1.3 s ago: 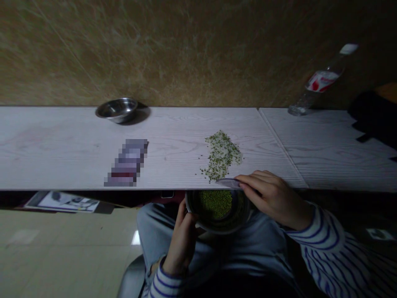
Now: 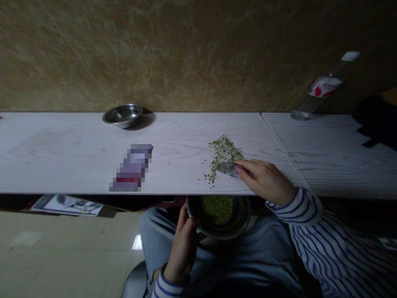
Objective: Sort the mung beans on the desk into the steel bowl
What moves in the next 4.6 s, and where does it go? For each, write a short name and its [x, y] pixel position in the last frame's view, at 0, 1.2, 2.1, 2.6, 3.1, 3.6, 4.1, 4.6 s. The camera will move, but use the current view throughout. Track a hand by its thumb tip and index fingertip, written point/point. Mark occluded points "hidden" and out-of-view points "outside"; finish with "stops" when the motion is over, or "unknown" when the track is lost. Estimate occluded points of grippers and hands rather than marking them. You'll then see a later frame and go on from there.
clear plastic protractor scraper: [230, 170] [197, 148] [196, 187] [223, 182] [231, 184] [226, 185] [224, 184] [229, 180]
right hand: [240, 169]/[232, 164] [201, 146]/[197, 145] [202, 179]/[195, 181] [235, 180]/[226, 178] [243, 184]/[233, 181] [238, 185]/[227, 182] [237, 183]/[227, 180] [241, 179]/[234, 174]

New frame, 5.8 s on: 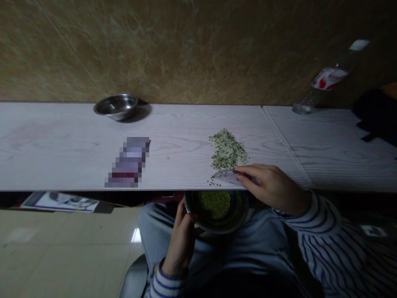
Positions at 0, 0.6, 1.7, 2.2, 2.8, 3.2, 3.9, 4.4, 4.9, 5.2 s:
clear plastic protractor scraper: [228, 176] [229, 174] [225, 175] [230, 172] [238, 173] [240, 176] [234, 178] [237, 178] [243, 169] [239, 174]
right hand: [240, 175]/[231, 170] [239, 173]/[229, 168] [236, 172]/[226, 168] [242, 171]/[233, 166] [249, 172]/[240, 166] [252, 175]/[243, 170] [246, 177]/[237, 171] [248, 177]/[238, 172] [253, 168]/[244, 163] [250, 172]/[241, 167]

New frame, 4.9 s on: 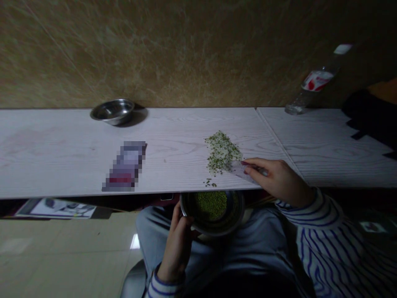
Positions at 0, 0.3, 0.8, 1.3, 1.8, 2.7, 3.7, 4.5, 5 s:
clear plastic protractor scraper: [238, 169] [234, 174] [231, 178] [234, 174] [233, 172] [230, 177] [226, 177] [234, 168] [229, 169]
right hand: [246, 168]/[239, 164] [244, 172]/[235, 167] [243, 174]/[233, 170] [244, 173]/[236, 168] [242, 171]/[234, 165] [241, 175]/[232, 171] [236, 175]/[226, 171] [240, 165]/[232, 161] [238, 167]/[229, 163]

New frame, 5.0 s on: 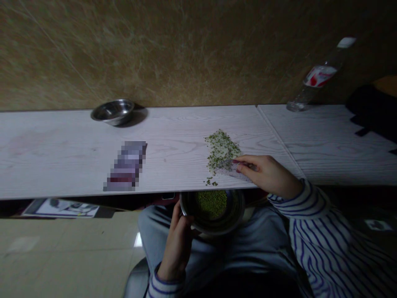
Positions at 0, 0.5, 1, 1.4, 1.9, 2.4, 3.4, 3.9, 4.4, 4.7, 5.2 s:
clear plastic protractor scraper: [230, 168] [230, 175] [229, 172] [227, 175] [230, 171] [226, 173] [225, 175] [222, 172] [221, 167] [219, 166] [217, 170]
right hand: [238, 166]/[229, 161] [240, 172]/[231, 167] [238, 169]/[231, 164] [237, 172]/[228, 168] [236, 168]/[229, 163] [236, 169]/[228, 165] [236, 171]/[227, 167] [231, 168]/[222, 164] [230, 165]/[221, 161] [228, 163]/[220, 160] [226, 167]/[218, 162]

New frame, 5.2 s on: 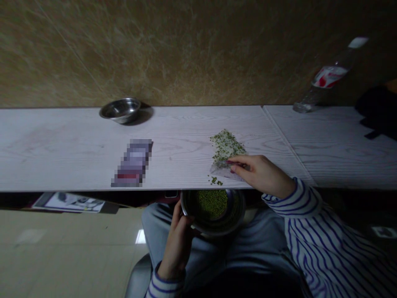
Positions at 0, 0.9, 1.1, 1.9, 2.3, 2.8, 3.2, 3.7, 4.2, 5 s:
steel bowl with green mung beans: [213, 210] [212, 214] [216, 213] [214, 218] [208, 221] [230, 226] [231, 222] [225, 219] [223, 213] [222, 211]
clear plastic protractor scraper: [223, 169] [221, 173] [222, 173] [214, 181] [234, 177] [264, 176] [278, 174] [276, 173] [256, 164] [214, 168]
left hand: [192, 214]/[187, 194] [189, 217]/[185, 196] [193, 217]/[188, 196] [190, 223]/[185, 201] [191, 232]/[186, 210] [208, 236]/[202, 212] [210, 229]/[205, 208] [201, 224]/[199, 202] [200, 216]/[196, 196] [200, 212]/[197, 195]
right hand: [232, 166]/[224, 162] [231, 167]/[221, 164] [232, 170]/[224, 165] [224, 176]/[215, 172] [247, 175]/[236, 168] [279, 178]/[267, 170] [291, 177]/[283, 170] [282, 173]/[279, 158] [258, 169]/[257, 153] [223, 171]/[214, 158]

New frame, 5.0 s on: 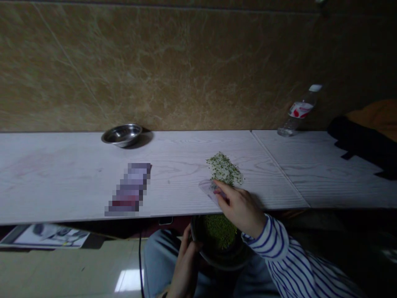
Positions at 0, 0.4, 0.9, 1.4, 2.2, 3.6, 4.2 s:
steel bowl with green mung beans: [221, 238] [223, 238] [226, 235] [228, 233] [230, 236] [232, 235] [234, 237]
clear plastic protractor scraper: [212, 190] [218, 176] [221, 168] [233, 177] [226, 172] [226, 182] [230, 185]
left hand: [199, 240]/[195, 220] [199, 239]/[196, 220] [203, 234]/[198, 215] [206, 233]/[199, 215] [208, 235]/[203, 215] [209, 237]/[203, 215] [211, 239]/[204, 216]
right hand: [220, 193]/[212, 181] [226, 179]/[218, 168] [227, 170]/[220, 161] [240, 176]/[232, 170] [233, 170]/[225, 165] [237, 179]/[228, 176] [243, 184]/[234, 180]

